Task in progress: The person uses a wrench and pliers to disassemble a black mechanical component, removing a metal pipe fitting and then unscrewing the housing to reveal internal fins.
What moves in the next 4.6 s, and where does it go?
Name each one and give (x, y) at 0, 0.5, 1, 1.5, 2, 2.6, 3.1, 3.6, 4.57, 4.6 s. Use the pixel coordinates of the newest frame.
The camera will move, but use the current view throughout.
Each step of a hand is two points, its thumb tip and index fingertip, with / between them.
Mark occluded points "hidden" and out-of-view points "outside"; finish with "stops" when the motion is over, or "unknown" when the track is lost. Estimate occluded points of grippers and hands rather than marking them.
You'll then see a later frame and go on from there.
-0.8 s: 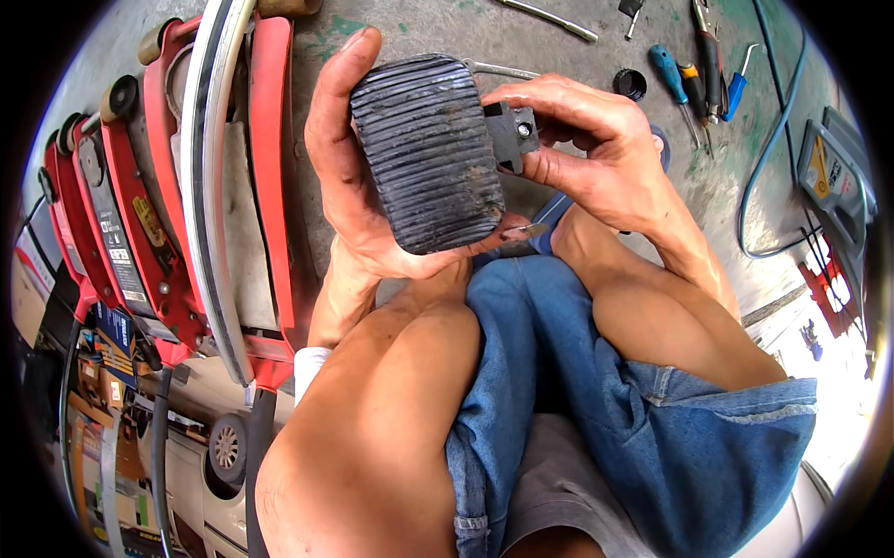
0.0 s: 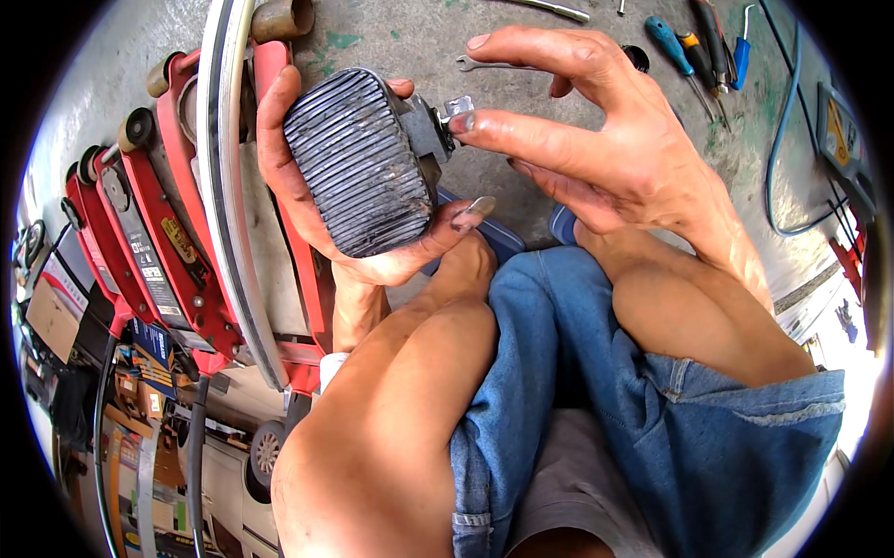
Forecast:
black finned mechanical component: (367, 160) (373, 166) (383, 162) (377, 165) (373, 162) (380, 162) (360, 165) (370, 163) (411, 122) (410, 122)
left hand: (487, 216)/(280, 80) (491, 217)/(266, 91) (500, 215)/(279, 89) (501, 216)/(267, 91) (497, 208)/(261, 89) (503, 213)/(269, 91) (477, 209)/(278, 91) (490, 211)/(282, 87) (465, 166)/(381, 74) (462, 165)/(384, 72)
right hand: (549, 154)/(471, 126) (560, 153)/(472, 132) (559, 135)/(482, 122) (544, 143)/(489, 127) (551, 151)/(501, 123) (562, 124)/(487, 103) (547, 119)/(501, 66) (520, 139)/(483, 88) (466, 141)/(452, 98) (467, 139)/(455, 98)

